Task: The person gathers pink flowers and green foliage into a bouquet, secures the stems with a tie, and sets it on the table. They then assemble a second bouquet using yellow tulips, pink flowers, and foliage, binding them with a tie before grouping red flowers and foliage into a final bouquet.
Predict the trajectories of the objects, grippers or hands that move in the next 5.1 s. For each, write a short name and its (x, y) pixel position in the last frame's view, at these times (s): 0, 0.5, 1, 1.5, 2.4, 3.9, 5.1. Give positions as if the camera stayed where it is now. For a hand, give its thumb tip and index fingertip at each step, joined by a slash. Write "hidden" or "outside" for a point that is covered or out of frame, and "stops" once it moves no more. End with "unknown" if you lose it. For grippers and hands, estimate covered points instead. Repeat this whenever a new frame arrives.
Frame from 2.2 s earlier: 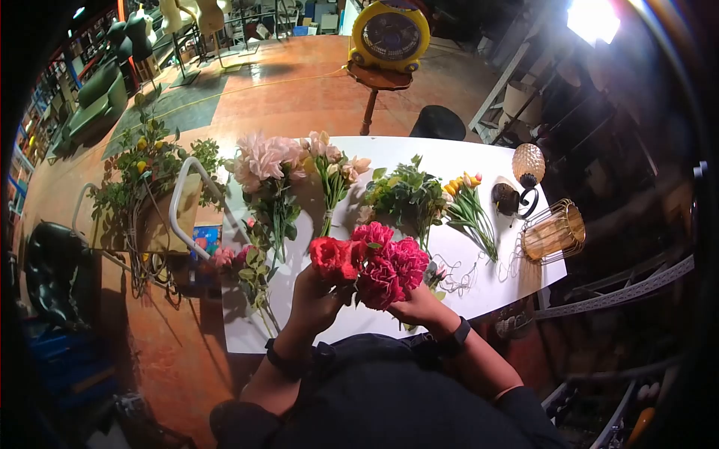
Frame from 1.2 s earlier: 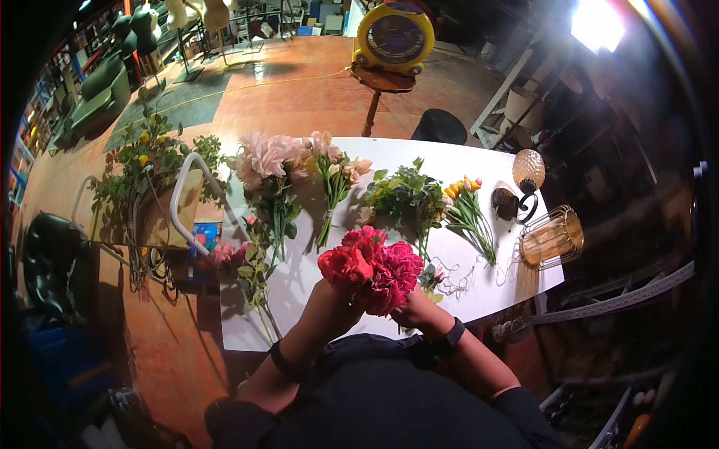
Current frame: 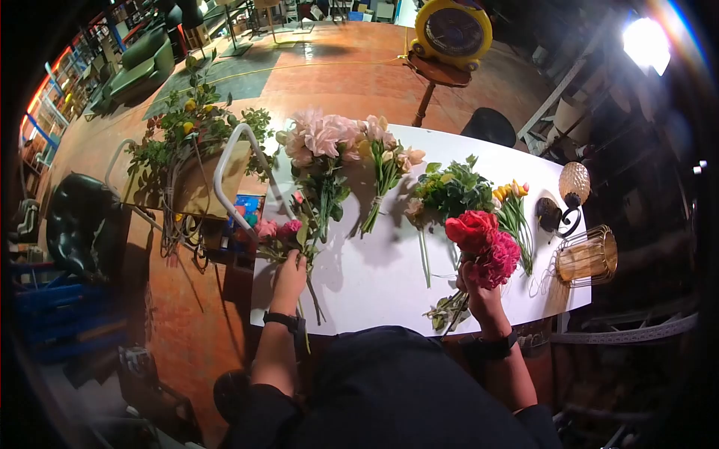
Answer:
red and magenta flower bouquet: (483, 251) (477, 257) (471, 259) (468, 255) (460, 255) (442, 265) (477, 258)
pink rose stem with leaves: (276, 245) (293, 248) (281, 235) (274, 200) (439, 276) (421, 306) (470, 265)
left hand: (304, 260)/(296, 256) (302, 267)/(297, 261) (283, 243)/(281, 243) (277, 239)/(270, 227) (410, 270)/(425, 251) (451, 248)/(444, 207) (443, 294)/(448, 257)
right hand: (462, 273)/(462, 266) (458, 274)/(457, 272) (455, 275)/(455, 274) (449, 277)/(449, 267) (418, 293)/(420, 259) (418, 313)/(416, 265) (442, 284)/(446, 241)

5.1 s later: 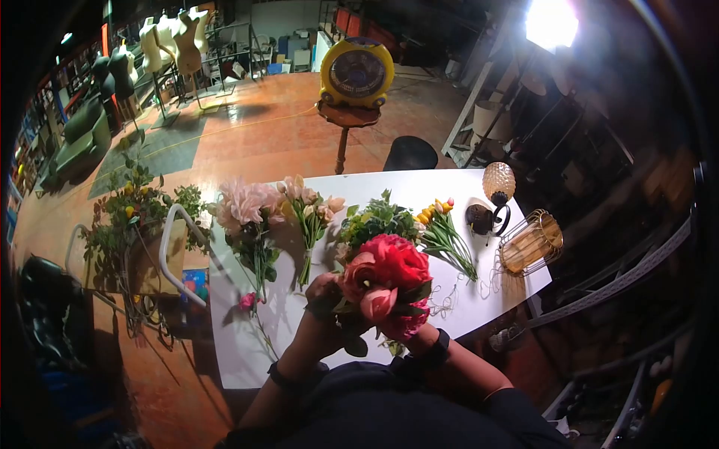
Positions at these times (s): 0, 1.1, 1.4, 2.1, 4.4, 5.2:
red and magenta flower bouquet: (389, 285) (400, 256) (423, 235) (443, 244) (403, 319) (401, 325)
pink rose stem with leaves: (365, 295) (393, 268) (417, 246) (436, 252) (409, 358) (400, 374)
small magenta flower stem: (250, 309) (250, 309) (250, 309) (233, 310) (361, 318) (365, 315)
left hand: (370, 323)/(363, 291) (359, 323)/(358, 307) (323, 314)/(315, 296) (240, 326)/(238, 328) (379, 330)/(374, 315) (390, 338)/(386, 321)
right hand: (359, 316)/(354, 278) (354, 299)/(346, 292) (392, 274)/(390, 275) (415, 274)/(407, 263) (380, 336)/(369, 316) (388, 338)/(369, 319)

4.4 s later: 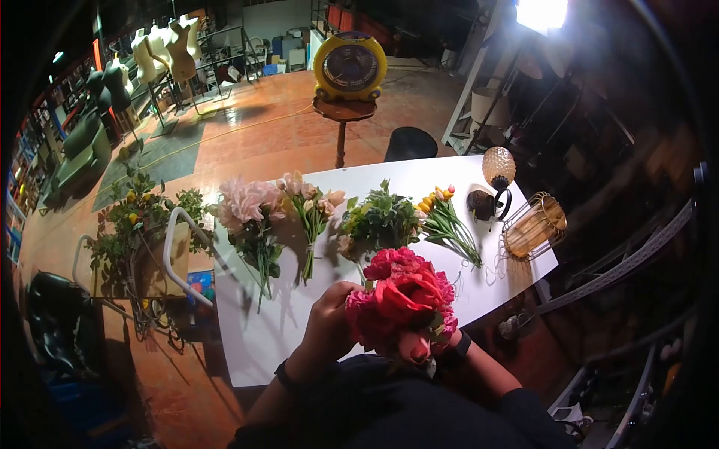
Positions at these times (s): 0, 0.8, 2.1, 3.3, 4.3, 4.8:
red and magenta flower bouquet: (402, 305) (401, 311) (332, 297) (326, 301) (270, 276) (263, 264)
pink rose stem with leaves: (411, 346) (402, 362) (327, 348) hidden (247, 301) (230, 290)
left hand: (378, 317)/(371, 302) (390, 325)/(384, 307) (289, 300)/(328, 275) (328, 301)/(316, 287) (288, 296)/(302, 287) (303, 271)/(306, 279)
right hand: (381, 324)/(369, 304) (388, 326)/(370, 307) (348, 330)/(331, 290) (387, 310)/(382, 303) (363, 312)/(360, 271) (341, 314)/(326, 291)

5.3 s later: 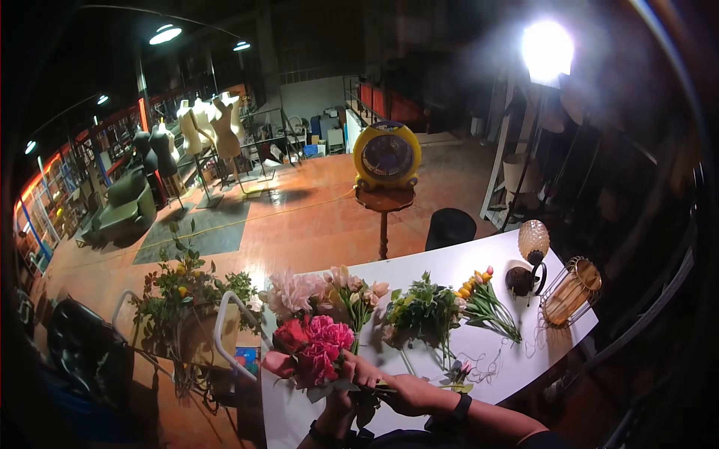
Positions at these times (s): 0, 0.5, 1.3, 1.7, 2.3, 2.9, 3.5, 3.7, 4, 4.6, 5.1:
red and magenta flower bouquet: (312, 354) (303, 358) (303, 356) (234, 356) (275, 352) (282, 359) (289, 377) (295, 384) (294, 400) (315, 403) (339, 355)
pink rose stem with leaves: (282, 366) (275, 375) (288, 377) (228, 375) (265, 367) (275, 378) (286, 397) (292, 405) (294, 424) (318, 427) (336, 374)
small magenta flower stem: hidden hidden (330, 325) (250, 325) (298, 329) (307, 334) (314, 349) (316, 355) (313, 365) (332, 375) (364, 338)
thin piece of twine: (471, 358) (471, 358) (471, 358) (471, 358) (471, 358) (471, 358) (471, 358) (471, 358) (466, 355) (480, 335) (464, 341)
left hand: (348, 363)/(354, 370) (329, 364)/(339, 371) (350, 375)/(358, 374) (286, 368)/(297, 373) (305, 366)/(311, 392) (313, 371)/(322, 390) (321, 387)/(330, 410) (327, 392)/(335, 415) (330, 405)/(340, 428) (347, 412)/(356, 434) (372, 388)/(370, 392)
right hand: (385, 397)/(371, 380) (362, 394)/(353, 385) (361, 393)/(349, 385) (382, 381)/(381, 356) (450, 383)/(451, 376) (437, 397)/(437, 391) (454, 386)/(453, 376) (452, 380)/(447, 369) (450, 374)/(446, 373) (480, 321)/(480, 319) (467, 333)/(466, 333)

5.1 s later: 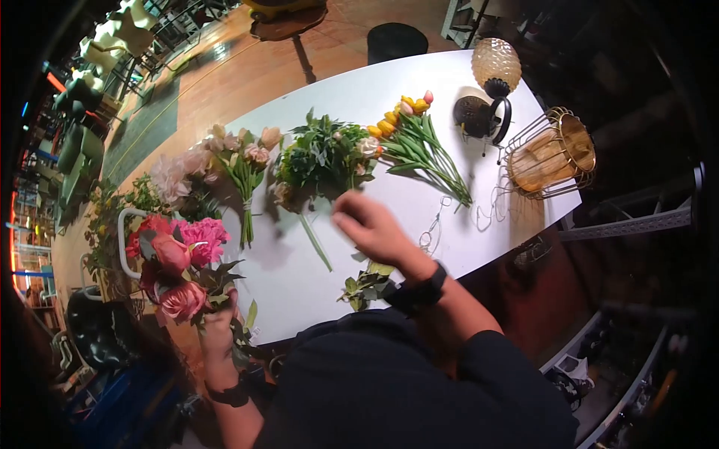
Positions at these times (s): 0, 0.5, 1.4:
pink rose stem with leaves: (182, 292) (194, 295) (169, 308)
small magenta flower stem: (210, 233) (228, 223) (209, 234)
thin piece of twine: (332, 234) (263, 267) (253, 289)
left hand: (230, 298)/(230, 303) (253, 288)/(252, 291) (244, 303)/(243, 280)
right hand: (336, 219)/(338, 217) (276, 279)/(278, 272) (267, 288)/(271, 288)

